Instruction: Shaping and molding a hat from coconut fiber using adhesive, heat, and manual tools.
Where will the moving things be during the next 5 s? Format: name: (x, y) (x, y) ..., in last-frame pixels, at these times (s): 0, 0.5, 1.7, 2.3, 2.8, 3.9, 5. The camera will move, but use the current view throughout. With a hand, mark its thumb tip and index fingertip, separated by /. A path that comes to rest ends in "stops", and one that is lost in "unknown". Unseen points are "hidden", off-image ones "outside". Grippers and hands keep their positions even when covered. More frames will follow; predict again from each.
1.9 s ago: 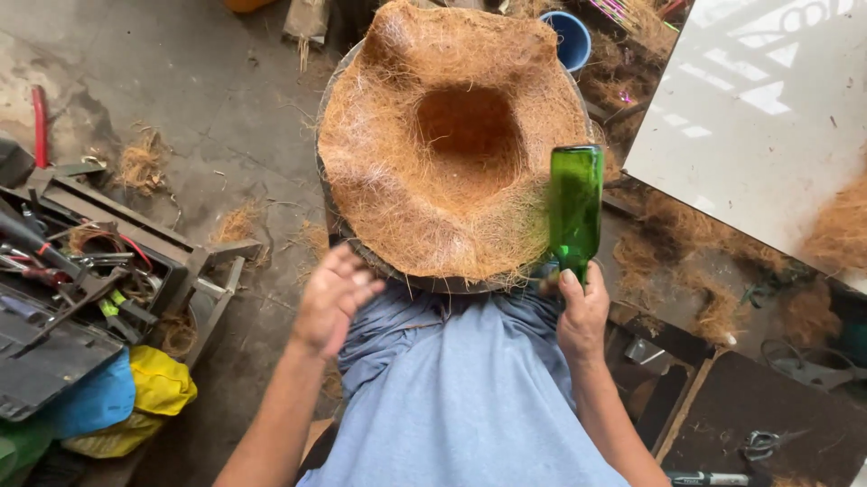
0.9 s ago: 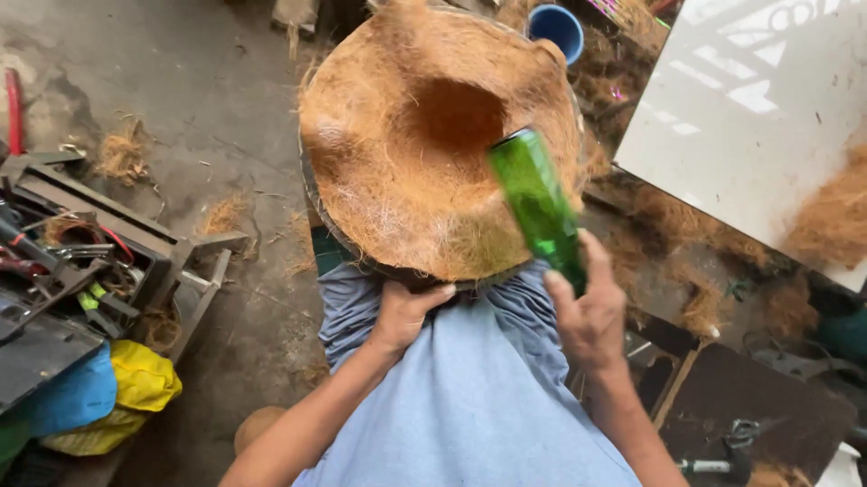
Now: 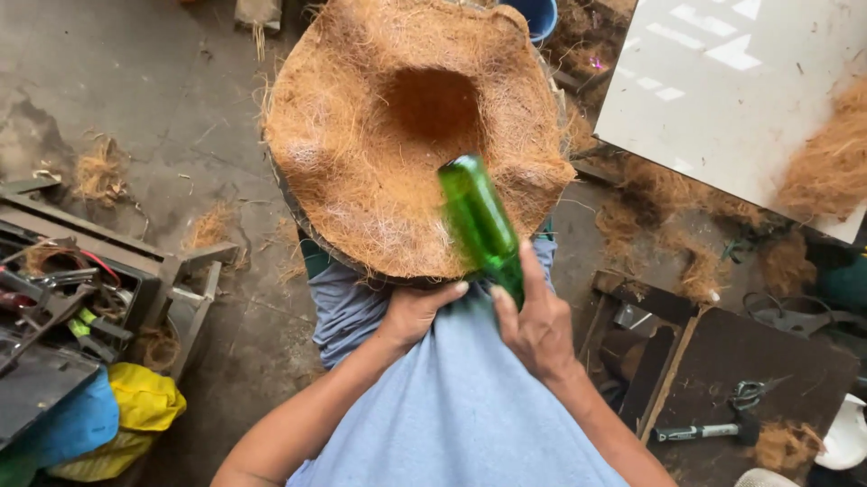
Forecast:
green glass bottle: (482, 226) (478, 230) (468, 169) (488, 116) (488, 117) (539, 173) (482, 208)
left hand: (469, 291)/(457, 273) (470, 289)/(454, 271) (469, 293)/(459, 279) (463, 291)/(458, 270) (464, 293)/(456, 268) (404, 285)/(387, 239) (494, 274)/(490, 286)
right hand: (496, 290)/(521, 239) (502, 289)/(518, 239) (503, 181)/(499, 164) (519, 105)/(523, 86) (520, 109)/(532, 100) (575, 272)/(585, 217) (494, 273)/(519, 227)

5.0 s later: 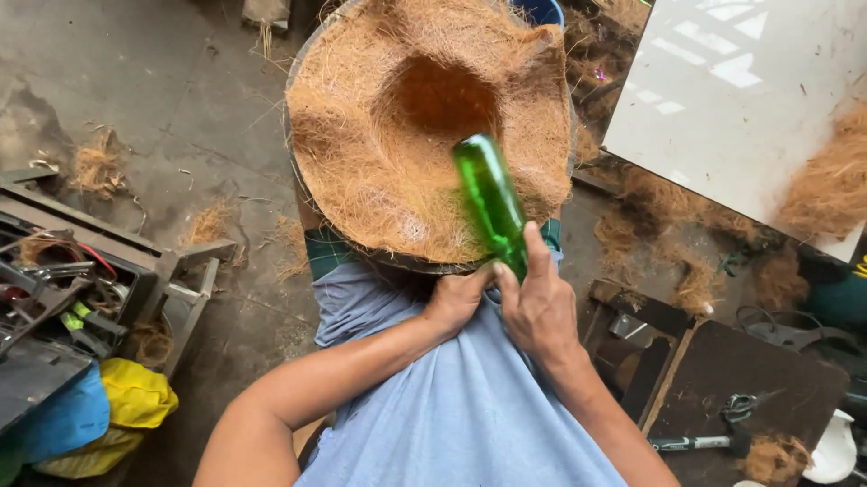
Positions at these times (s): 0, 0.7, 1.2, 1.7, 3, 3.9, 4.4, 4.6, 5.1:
coconut fiber hat: (431, 122) (421, 123) (425, 129) (415, 125) (406, 124) (414, 109) (427, 108) (417, 111) (427, 105)
green glass bottle: (492, 203) (455, 223) (488, 234) (562, 166) (591, 98) (499, 193) stops
round metal basin: (428, 135) (420, 134) (422, 137) (413, 136) (410, 136) (411, 122) (420, 120) (410, 122) (418, 116)
left hand: (500, 270)/(495, 282) (491, 271)/(490, 278) (472, 290)/(455, 297) (410, 293)/(416, 251) (284, 193)/(283, 164) (461, 268)/(436, 230) (487, 260)/(478, 272) (489, 255)/(470, 268) (499, 251)/(481, 265)
right hand: (501, 268)/(528, 223) (470, 287)/(497, 239) (508, 296)/(529, 250) (611, 229)/(607, 170) (579, 148)/(570, 143) (513, 259)/(541, 210) (503, 263)/(533, 210) (517, 259)/(536, 209) (505, 262)/(533, 210)

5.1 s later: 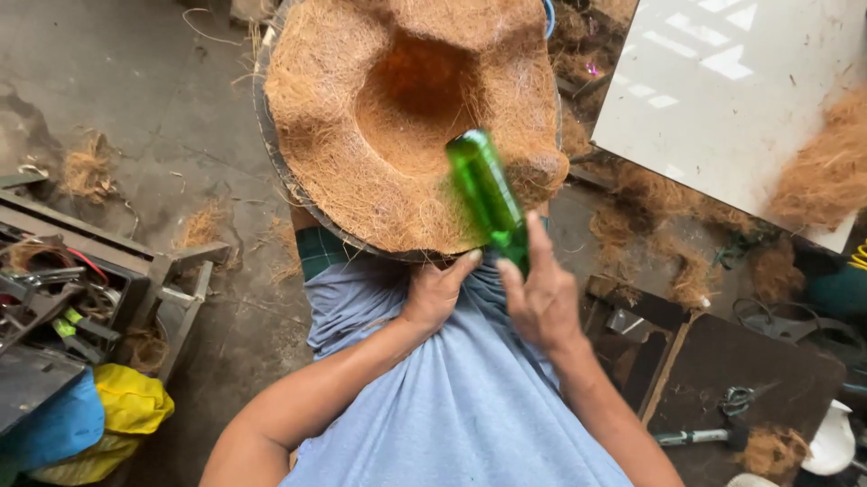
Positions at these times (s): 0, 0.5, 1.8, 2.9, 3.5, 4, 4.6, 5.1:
coconut fiber hat: (416, 108) (415, 120) (385, 133) (377, 134) (403, 135) (402, 127) (402, 130) (410, 130)
green glass bottle: (489, 199) (470, 224) (417, 241) (398, 255) (462, 204) (452, 239) (406, 249) (582, 168)
round metal basin: (408, 119) (410, 130) (403, 136) stops
left hand: (492, 253)/(475, 268) (466, 310)/(468, 299) (336, 286)/(407, 253) (323, 286)/(387, 244) (316, 292)/(397, 236) (313, 291)/(388, 236) (309, 289)/(385, 240) (329, 285)/(397, 245)
right hand: (499, 264)/(525, 211) (485, 289)/(507, 238) (448, 316)/(463, 244) (476, 266)/(427, 230) (495, 267)/(499, 218) (484, 306)/(482, 261) (467, 293)/(448, 241) (576, 268)/(565, 227)

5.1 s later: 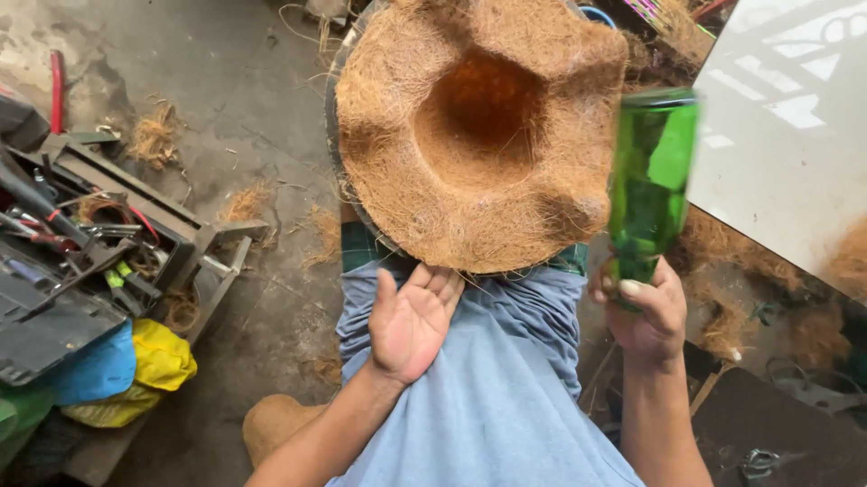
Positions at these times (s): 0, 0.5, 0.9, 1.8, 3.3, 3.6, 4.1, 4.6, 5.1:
coconut fiber hat: (478, 124) (460, 120) (459, 96) (478, 105) (475, 120) (466, 128) (462, 128) (470, 131) (451, 134)
green glass bottle: (649, 187) (685, 86) (658, 39) outside (468, 214) (449, 198) (447, 221) (496, 177) (468, 235)
round metal basin: (470, 134) (454, 129) (452, 105) (475, 115) (448, 145) stops
left hand: (375, 268)/(445, 238) (372, 285)/(385, 263) (268, 106)/(284, 87) (432, 300)/(415, 250) (346, 257)/(404, 219) (333, 256)/(400, 219) (342, 252)/(409, 220) (358, 260)/(431, 225) (331, 267)/(407, 226)
right hand: (626, 288)/(620, 244) (620, 156)/(632, 142) (602, 109)/(619, 91) outside (486, 282)/(502, 212) (498, 251)/(491, 176) (512, 252)/(474, 199) (517, 246)/(530, 180) (471, 294)/(502, 235)

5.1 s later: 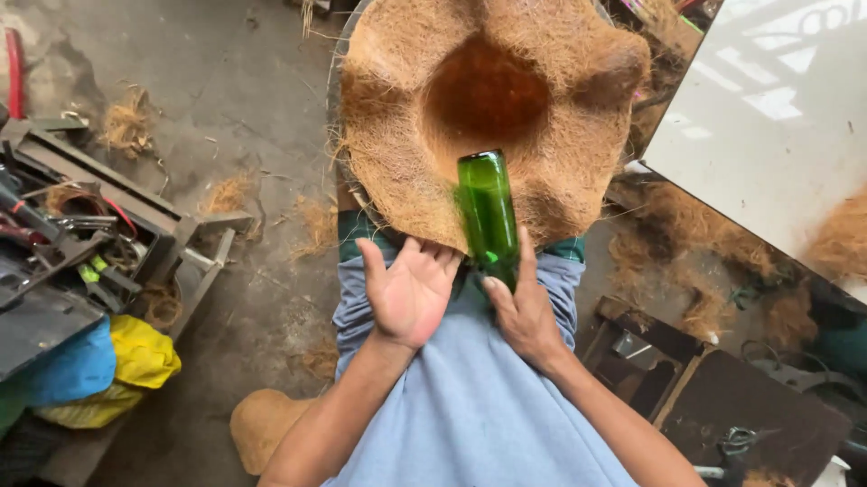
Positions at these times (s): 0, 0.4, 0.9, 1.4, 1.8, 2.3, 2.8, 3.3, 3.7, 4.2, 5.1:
coconut fiber hat: (488, 111) (510, 118) (499, 113) (480, 131) (501, 134) (502, 150) (473, 148) (458, 149) (457, 153) (466, 141) (459, 141)
green glass bottle: (489, 219) (666, 171) (547, 67) (686, 85) (657, 4) (620, 112) (479, 121) (473, 102) (468, 109) (433, 141) (445, 144)
round metal basin: (477, 122) (477, 122) (477, 122) (472, 138) (493, 147) (493, 162) (462, 164) (447, 159) (449, 162) (459, 151) (472, 141)
left hand: (350, 240)/(428, 205) (346, 231)/(395, 213) (324, 189)/(321, 177) (362, 206)/(351, 181) (436, 276)/(419, 270) (511, 304)/(538, 301) (487, 278)/(488, 282) (459, 284)/(472, 282) (395, 302)/(363, 279) (304, 171)/(280, 125) (410, 266)/(404, 262)
right hand: (487, 280)/(523, 222) (606, 253)/(615, 230) (515, 166)/(532, 133) (647, 141)/(641, 126) (642, 29)/(640, 4) (618, 169)/(641, 163) (512, 186)/(528, 155) (502, 178)/(524, 154) (499, 181)/(518, 151) (465, 218)/(482, 201) (457, 222)/(470, 199)

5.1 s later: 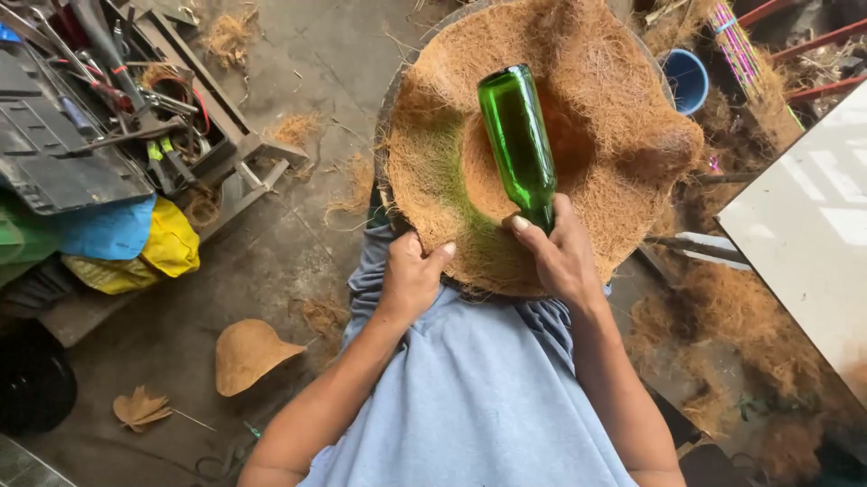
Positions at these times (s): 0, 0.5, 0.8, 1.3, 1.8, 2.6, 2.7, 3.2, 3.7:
coconut fiber hat: (534, 146) (554, 149) (561, 150) (562, 152) (567, 155) (564, 147) (560, 144) (548, 140) (551, 141)
green glass bottle: (519, 146) (533, 239) (527, 274) (519, 289) (523, 292) (551, 250) (546, 238) (507, 223) (470, 155)
left hand: (444, 252)/(439, 247) (466, 233)/(467, 229) (453, 228)/(451, 231) (438, 227)/(444, 228) (418, 221)/(448, 208) (452, 244)/(438, 234) (450, 243)/(438, 234) (446, 247)/(434, 233) (394, 222)/(405, 219)
right hand: (506, 222)/(524, 205) (551, 303)/(580, 250) (547, 332)/(566, 284) (554, 338)/(560, 296) (553, 343)/(561, 298) (581, 318)/(597, 262) (583, 303)/(601, 247) (545, 274)/(562, 217) (516, 208)/(520, 141)

